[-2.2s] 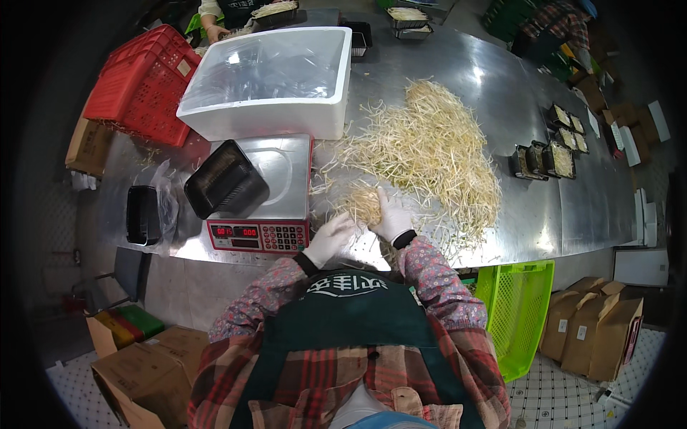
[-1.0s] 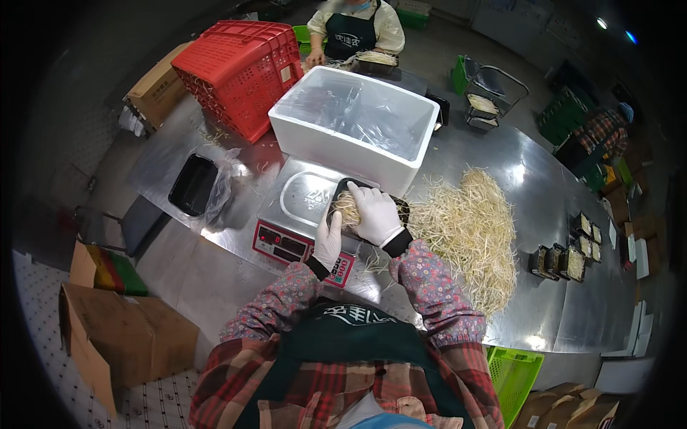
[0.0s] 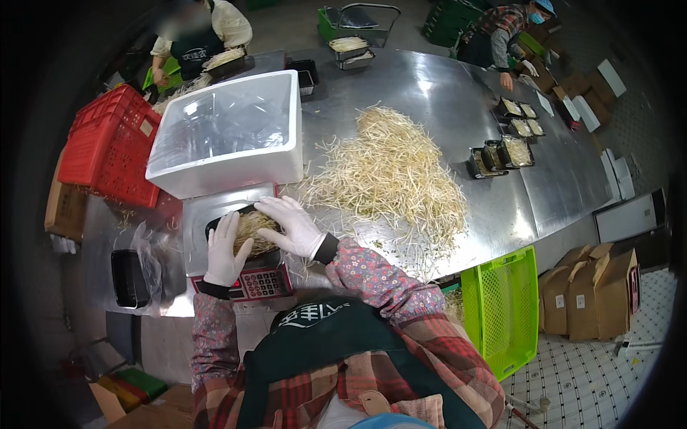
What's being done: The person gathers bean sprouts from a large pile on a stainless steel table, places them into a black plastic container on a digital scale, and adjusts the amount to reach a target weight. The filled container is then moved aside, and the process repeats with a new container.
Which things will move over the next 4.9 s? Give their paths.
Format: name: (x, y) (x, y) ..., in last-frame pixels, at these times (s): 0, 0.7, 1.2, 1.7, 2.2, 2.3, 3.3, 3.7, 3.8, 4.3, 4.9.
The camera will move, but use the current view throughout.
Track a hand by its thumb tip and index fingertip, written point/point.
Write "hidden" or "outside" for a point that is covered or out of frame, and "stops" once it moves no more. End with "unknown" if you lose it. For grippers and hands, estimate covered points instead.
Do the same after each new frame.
bunch of bean sprouts: hidden hidden (385, 181) (400, 175) (391, 207) (391, 207) (350, 216) (416, 217) (395, 222) (355, 238) (352, 234)
left hand: (249, 243)/(237, 215) (354, 231)/(348, 190) (363, 199)/(371, 161) (379, 178)/(383, 158) (369, 210)/(376, 185) (369, 211)/(376, 187) (349, 227)/(337, 209) (407, 217)/(399, 199) (385, 218)/(380, 203) (320, 245)/(319, 239) (322, 247)/(312, 232)
right hand: (263, 235)/(260, 205) (391, 214)/(402, 184) (399, 201)/(403, 173) (417, 191)/(419, 171) (405, 229)/(412, 197) (407, 226)/(412, 199) (362, 230)/(372, 210) (424, 221)/(428, 207) (410, 223)/(411, 208) (393, 238)/(391, 227) (377, 229)/(384, 215)

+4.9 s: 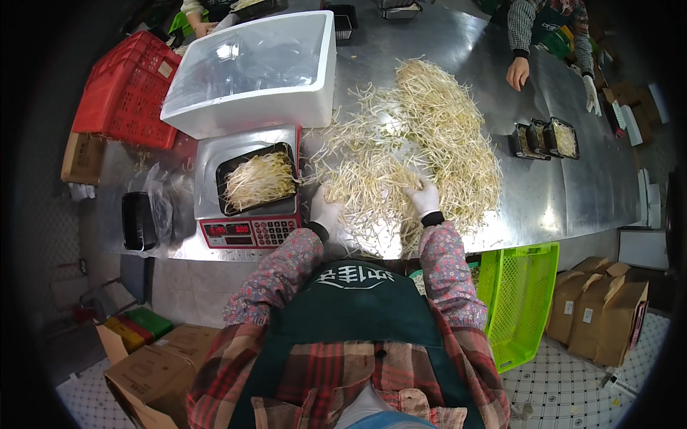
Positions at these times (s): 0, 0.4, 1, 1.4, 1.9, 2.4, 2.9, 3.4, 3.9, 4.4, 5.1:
bunch of bean sprouts: (372, 189) (369, 191) (374, 180) (364, 189) (375, 185) (375, 180) (373, 194) (377, 190) (374, 205) (355, 195) (358, 185)
left hand: (339, 200)/(330, 183) (324, 200)/(321, 187) (357, 184)/(364, 174) (351, 239)/(344, 196) (348, 194)/(350, 180) (341, 175)/(337, 158) (357, 234)/(361, 203) (361, 204)/(369, 177) (352, 209)/(365, 186) (350, 214)/(338, 188) (326, 233)/(330, 218)
right hand: (400, 187)/(409, 173) (416, 194)/(420, 179) (387, 168)/(385, 156) (370, 225)/(388, 180) (398, 196)/(404, 171) (397, 196)/(401, 180) (388, 206)/(407, 166) (390, 209)/(395, 184) (407, 176)/(412, 165) (359, 219)/(375, 167) (368, 193)/(372, 168)

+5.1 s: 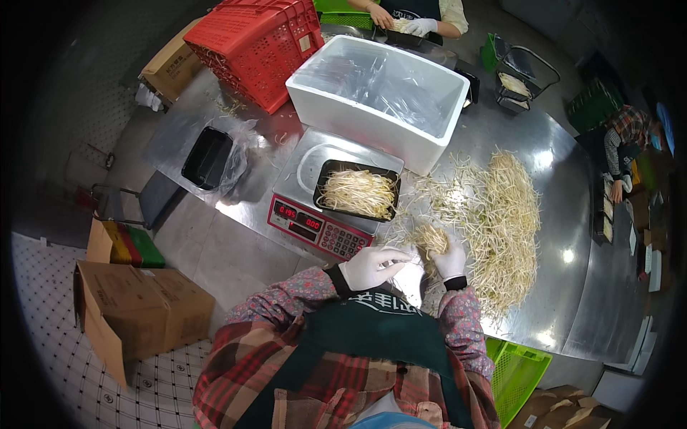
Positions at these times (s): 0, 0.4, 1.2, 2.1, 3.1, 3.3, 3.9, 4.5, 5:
bunch of bean sprouts: (428, 239) (363, 188) (365, 191) (355, 189) (370, 190) (370, 189) (354, 188) stops
left hand: (397, 266)/(406, 255) (314, 176)/(311, 157) (347, 189)/(347, 167) (309, 166)/(310, 149) (364, 200)/(366, 166) (362, 204)/(366, 165) (311, 166)/(308, 148) (347, 191)/(347, 167) (342, 183)/(346, 163)
right hand: (431, 250)/(445, 230) (385, 203)/(395, 167) (400, 194)/(402, 191) (388, 203)/(399, 168) (390, 200)/(399, 196) (412, 198)/(421, 198) (370, 197)/(390, 159) (364, 202)/(364, 165) (358, 189)/(359, 176)

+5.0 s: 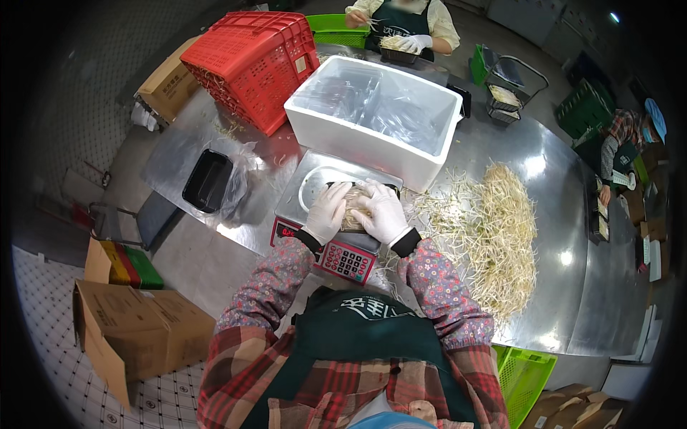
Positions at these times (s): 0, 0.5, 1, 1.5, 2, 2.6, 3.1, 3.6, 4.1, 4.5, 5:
clear plastic lid: hidden hidden hidden hidden (411, 116) (403, 126) (318, 201) (353, 230) (360, 189) (266, 188) (264, 180)
left hand: (344, 204)/(347, 185) (361, 220)/(357, 183) (367, 216)/(367, 193) (320, 205)/(312, 179) (316, 212)/(314, 192) (273, 190)/(289, 179) (280, 200)/(284, 176) (292, 225)/(316, 211) (281, 226)/(274, 211) (250, 221)/(244, 210) (240, 218)/(236, 207)
right hand: (360, 210)/(361, 197) (385, 206)/(393, 185) (354, 213)/(373, 185) (404, 147)/(418, 119) (429, 117)/(429, 111) (417, 124)/(423, 122) (363, 238)/(358, 218) (381, 186)/(378, 175) (457, 134)/(455, 130) (373, 186)/(380, 171) (412, 216)/(412, 212)

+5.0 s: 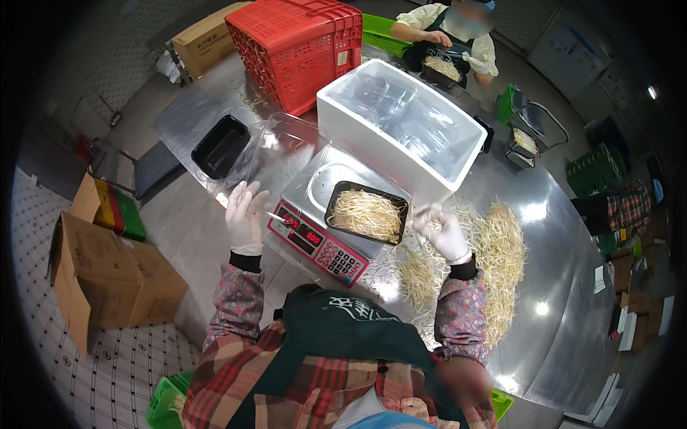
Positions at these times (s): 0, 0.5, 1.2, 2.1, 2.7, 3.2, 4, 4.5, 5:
black plastic tray: (367, 213) (367, 213) (361, 217) (363, 214) (359, 211) (356, 206) (365, 214) (464, 247) (535, 298)
clear plastic lid: (281, 161) (372, 212) (362, 215) (363, 212) (359, 210) (356, 205) (365, 213) (465, 246) (535, 297)
bunch of bean sprouts: (367, 213) (367, 213) (361, 217) (363, 214) (359, 211) (351, 206) (365, 214) (465, 247) (535, 297)
left hand: (247, 192)/(245, 180) (351, 204)/(356, 195) (340, 187)/(342, 188) (339, 185)/(341, 185) (326, 218)/(322, 220) (356, 226)/(362, 232) (356, 236)/(352, 229) (420, 269)/(425, 244) (326, 206)/(318, 188)
right hand: (415, 233)/(417, 229) (404, 221)/(407, 212) (392, 198)/(394, 206) (399, 199)/(398, 200) (391, 236)/(397, 234) (357, 186)/(371, 173) (388, 215)/(387, 210) (482, 265)/(481, 260) (513, 307)/(522, 306)

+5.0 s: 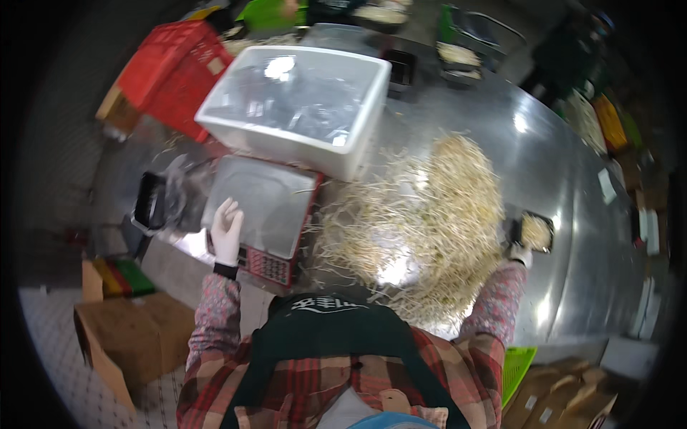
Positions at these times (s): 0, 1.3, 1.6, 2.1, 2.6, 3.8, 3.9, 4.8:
black plastic tray: (150, 201) (248, 181) (240, 189) (245, 191) stops
bunch of bean sprouts: hidden hidden hidden hidden (442, 272) (451, 285) (446, 288) (399, 265)
left hand: (241, 216)/(229, 201) (229, 209)/(227, 203) (259, 230)/(251, 200) (344, 280)/(376, 247) (403, 274)/(442, 257) (422, 277)/(458, 269) (423, 279)/(455, 276) (342, 245)/(340, 241)
right hand: (512, 247)/(523, 244) (316, 205)/(321, 183) (483, 254)/(500, 247) (428, 325)/(460, 321) (424, 291)/(461, 282) (444, 309)/(473, 287) (442, 307)/(465, 286) (426, 286)/(447, 274)

